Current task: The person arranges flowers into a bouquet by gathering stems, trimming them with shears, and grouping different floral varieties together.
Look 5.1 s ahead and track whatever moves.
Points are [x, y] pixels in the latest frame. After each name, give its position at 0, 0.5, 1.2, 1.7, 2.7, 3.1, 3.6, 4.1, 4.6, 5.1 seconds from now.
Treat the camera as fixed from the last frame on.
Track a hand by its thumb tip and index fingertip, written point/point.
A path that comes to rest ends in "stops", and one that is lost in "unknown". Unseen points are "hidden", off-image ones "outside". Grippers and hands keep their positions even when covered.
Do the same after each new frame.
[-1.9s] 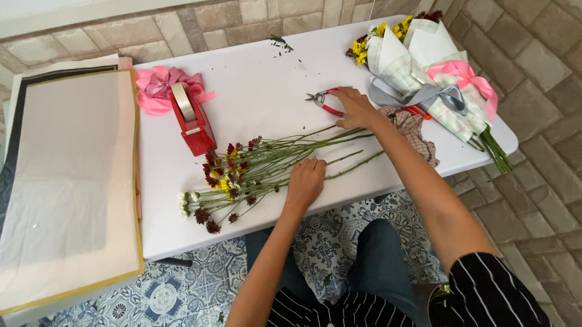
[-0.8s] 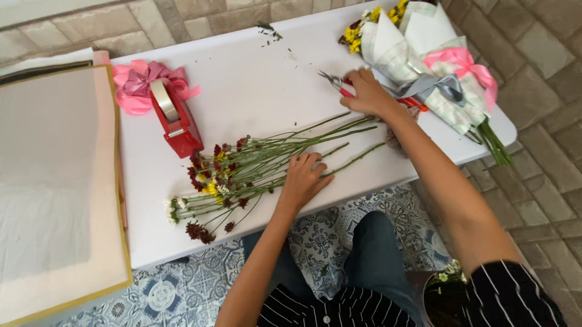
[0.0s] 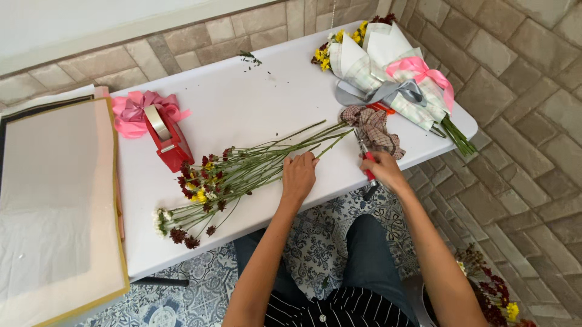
red-handled pruning shears: [365, 153] [363, 154] [361, 149] [354, 163] [355, 157] [355, 157] [348, 157] [317, 168] [286, 186] [282, 188]
left hand: [320, 159]/[311, 163] [319, 161]/[312, 163] [318, 159]/[310, 161] [318, 159]/[311, 161] [313, 152]/[307, 160] [313, 153]/[307, 162] [314, 157]/[310, 162] [289, 183]/[290, 179] [243, 190]/[243, 189] [239, 184]/[246, 180]
right hand: [360, 165]/[361, 168] [357, 166]/[360, 170] [357, 163]/[358, 164] [352, 177]/[358, 163] [358, 163]/[360, 145] [358, 164]/[359, 148] [349, 167]/[353, 148] [318, 180]/[321, 160] [286, 197]/[287, 176] [283, 200]/[285, 178]

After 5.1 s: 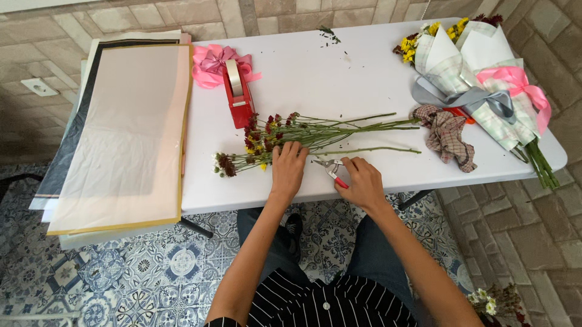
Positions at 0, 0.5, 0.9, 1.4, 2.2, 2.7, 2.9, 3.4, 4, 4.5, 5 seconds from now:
red-handled pruning shears: [336, 170] [357, 161] [358, 149] [366, 124] [353, 152] [353, 163] [351, 164] [356, 159] [351, 156] [351, 155] [345, 160]
left hand: [297, 155]/[304, 153] [299, 154]/[307, 149] [307, 154]/[314, 150] [321, 166]/[332, 158] [328, 156]/[325, 152] [324, 151]/[319, 151] [323, 151]/[319, 153] [317, 152]/[319, 148] [311, 149]/[313, 145] [315, 152]/[315, 147] [316, 147]/[319, 144]
right hand: [335, 181]/[342, 161] [349, 173]/[360, 155] [352, 163]/[356, 139] [361, 139]/[370, 117] [356, 162]/[362, 140] [352, 175]/[363, 155] [351, 176]/[361, 157] [355, 169]/[365, 152] [350, 168]/[358, 145] [353, 166]/[360, 144] [345, 170]/[354, 150]

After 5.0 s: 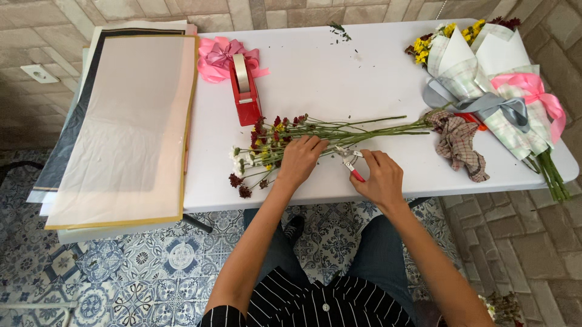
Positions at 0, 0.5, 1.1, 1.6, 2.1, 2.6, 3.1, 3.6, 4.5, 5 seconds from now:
red-handled pruning shears: [353, 163] [350, 164] [350, 167] [365, 155] [352, 104] [365, 92] [363, 93] [368, 91] [351, 154] [345, 156]
left hand: [323, 147]/[326, 144] [325, 149]/[319, 153] [325, 150]/[322, 155] [326, 149]/[326, 153] [324, 164]/[329, 161] [318, 157]/[319, 157] [308, 156]/[310, 144] [307, 150]/[311, 139] [309, 143]/[312, 142] [310, 144]/[312, 144]
right hand: [353, 172]/[362, 152] [347, 174]/[359, 157] [346, 176]/[358, 162] [359, 164]/[374, 149] [345, 119]/[358, 101] [353, 101]/[370, 89] [350, 101]/[369, 85] [358, 105]/[376, 83] [344, 163]/[355, 144] [338, 164]/[352, 150]

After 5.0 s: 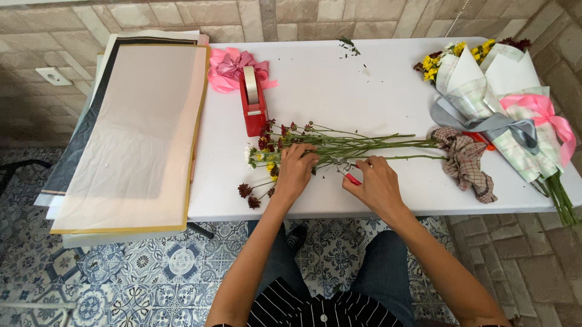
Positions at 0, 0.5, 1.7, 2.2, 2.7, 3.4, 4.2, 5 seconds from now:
red-handled pruning shears: [351, 171] [357, 171] [376, 116] [382, 118] stops
left hand: [316, 157]/[318, 158] [316, 158]/[318, 159] [319, 163]/[320, 161] [312, 165]/[315, 165] [316, 166]/[317, 167] [326, 166]/[332, 160] [324, 176]/[322, 166] [258, 140]/[272, 124]
right hand: [343, 179]/[358, 165] [348, 175]/[358, 165] [368, 126]/[370, 116] [373, 149]/[367, 147] [382, 145]/[383, 145] [403, 155]/[397, 150] [388, 166]/[383, 146] [367, 170]/[367, 142]

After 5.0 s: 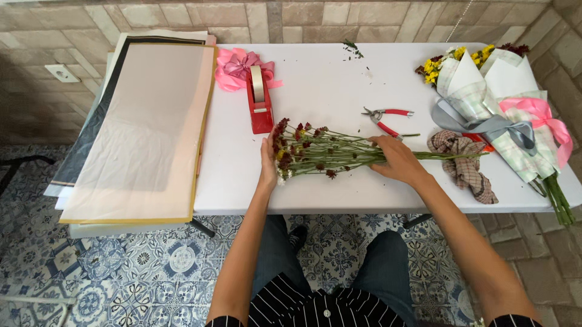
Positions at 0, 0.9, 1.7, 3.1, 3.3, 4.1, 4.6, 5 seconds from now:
left hand: [264, 134]/[277, 121] [360, 177]/[362, 175] [389, 200]/[394, 199] outside outside outside/[462, 319] outside outside
right hand: [369, 166]/[369, 139] [363, 173]/[363, 149] [405, 193]/[414, 177] outside outside outside outside outside

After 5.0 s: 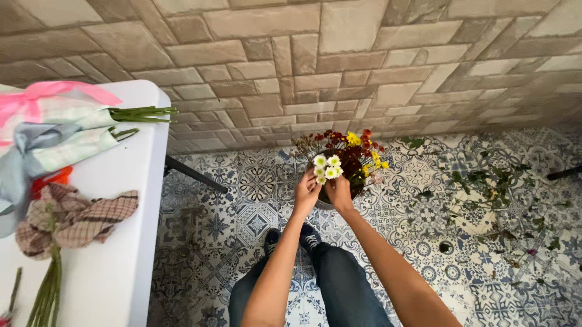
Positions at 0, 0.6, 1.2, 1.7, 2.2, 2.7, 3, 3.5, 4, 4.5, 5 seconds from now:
bunch of maroon, yellow and white flowers: [47, 295] [47, 295] [47, 295] [47, 295] [47, 295] [47, 295] outside outside outside outside outside
white daisy stem: [327, 171] [320, 182] [271, 190] [137, 300] outside outside outside outside outside outside outside
left hand: [322, 183]/[317, 167] [317, 195]/[314, 183] [267, 204]/[262, 187] [149, 301]/[110, 289] outside outside outside outside outside outside outside
right hand: [327, 179]/[328, 178] [322, 192]/[319, 180] [278, 198]/[271, 184] [161, 286]/[139, 289] outside outside outside outside outside outside outside

